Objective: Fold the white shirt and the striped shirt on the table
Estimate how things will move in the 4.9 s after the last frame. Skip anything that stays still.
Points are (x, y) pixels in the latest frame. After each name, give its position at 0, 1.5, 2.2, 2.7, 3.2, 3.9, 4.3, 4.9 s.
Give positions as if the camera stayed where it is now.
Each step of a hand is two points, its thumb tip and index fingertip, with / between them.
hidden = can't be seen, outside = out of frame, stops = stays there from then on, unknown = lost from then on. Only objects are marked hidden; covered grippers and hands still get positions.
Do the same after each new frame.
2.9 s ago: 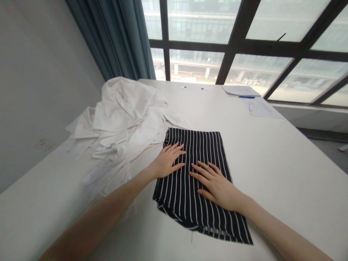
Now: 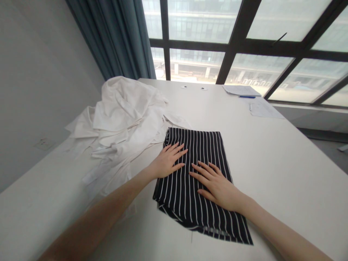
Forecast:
right hand: (197, 192)/(189, 174) (181, 201)/(170, 181) (188, 184)/(175, 176) (205, 146)/(201, 138) (214, 136)/(211, 130) (204, 167)/(199, 153) (201, 216)/(187, 198) (209, 184)/(201, 170)

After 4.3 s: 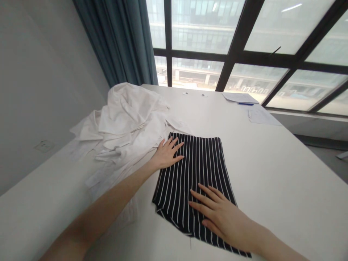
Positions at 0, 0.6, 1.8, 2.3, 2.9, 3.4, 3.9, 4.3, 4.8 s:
left hand: (183, 156)/(183, 143) (187, 182)/(189, 167) (178, 198)/(187, 189) (174, 146)/(168, 144) (171, 146)/(166, 147) (168, 146)/(164, 147) (180, 151)/(182, 146) (181, 158)/(182, 144) (177, 150)/(182, 144)
right hand: (202, 221)/(188, 202) (210, 188)/(202, 174) (214, 205)/(204, 191) (219, 144)/(217, 140) (219, 143)/(219, 140) (217, 145)/(217, 137) (208, 150)/(204, 145) (203, 157)/(200, 146) (183, 194)/(177, 173)

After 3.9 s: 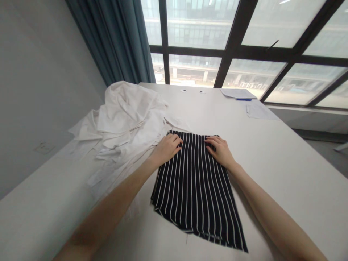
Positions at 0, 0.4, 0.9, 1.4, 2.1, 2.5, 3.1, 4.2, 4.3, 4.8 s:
left hand: (179, 148)/(181, 143) (181, 154)/(182, 141) (176, 147)/(181, 141) (178, 151)/(180, 141) (170, 145)/(173, 137) (167, 142)/(170, 139) (167, 144)/(169, 134) (180, 156)/(180, 143) (179, 154)/(179, 142) (193, 176)/(199, 160)
right hand: (207, 146)/(203, 141) (202, 153)/(199, 142) (183, 189)/(177, 170) (192, 198)/(178, 180) (176, 190)/(170, 190) (170, 198)/(167, 199) (167, 207)/(165, 209) (215, 147)/(209, 141) (217, 147)/(211, 139) (211, 145)/(207, 137)

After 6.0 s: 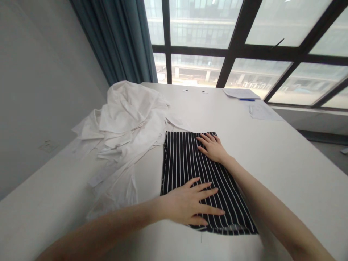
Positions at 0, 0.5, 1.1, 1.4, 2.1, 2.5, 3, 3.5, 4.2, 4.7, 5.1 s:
black and white striped shirt: (197, 177) (197, 177) (197, 177) (197, 177) (198, 180) (215, 181) (264, 177) (303, 175) (312, 175) stops
left hand: (210, 227)/(224, 213) (204, 194)/(213, 180) unknown
right hand: (199, 147)/(197, 138) (206, 139)/(203, 132) (212, 208)/(203, 179) (216, 202)/(206, 182) (219, 154)/(216, 144) (233, 158)/(229, 147) unknown

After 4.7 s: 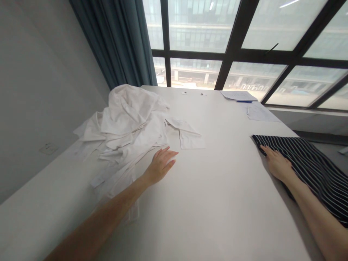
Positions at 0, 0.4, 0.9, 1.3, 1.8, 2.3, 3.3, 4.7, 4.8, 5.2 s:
white shirt: (133, 122) (133, 122) (133, 122) (134, 121) (133, 121) (154, 132) (155, 131) (147, 133) (148, 134) (151, 135)
left hand: (174, 160)/(178, 154) (168, 152)/(174, 145) (139, 130)/(136, 124) (136, 129)/(135, 124) (138, 116)/(140, 116) (198, 165)/(196, 168) (176, 146)/(169, 144) (175, 154)/(172, 153) (178, 162)/(175, 156) (176, 153)/(179, 149)
right hand: (267, 155)/(261, 147) (244, 152)/(240, 145) (216, 158)/(208, 153) (216, 159)/(208, 154) (216, 159)/(208, 154) (215, 158)/(211, 147) (208, 168)/(203, 158) (184, 174)/(179, 155) (186, 175)/(180, 153) (189, 160)/(189, 149)

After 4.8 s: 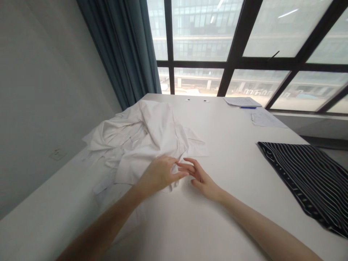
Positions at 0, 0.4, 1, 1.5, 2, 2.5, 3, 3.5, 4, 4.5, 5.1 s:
white shirt: (154, 143) (156, 144) (163, 152) (162, 152) (164, 154) (165, 154) (169, 158) (167, 157) stops
left hand: (182, 170)/(179, 164) (180, 161)/(183, 157) (180, 161)/(184, 162) (164, 152)/(159, 145) (166, 155)/(172, 156) (179, 162)/(177, 168) (184, 170)/(185, 173) (164, 153)/(166, 157) (158, 149)/(159, 153) (162, 153)/(161, 148) (150, 143)/(150, 146)
right hand: (191, 184)/(184, 161) (193, 168)/(193, 157) (192, 170)/(191, 158) (196, 160)/(195, 154) (197, 162)/(196, 151) (193, 175)/(188, 169) (190, 168)/(190, 163) (211, 155)/(210, 153) (219, 150)/(218, 149) (198, 163)/(196, 153) (213, 151)/(211, 153)

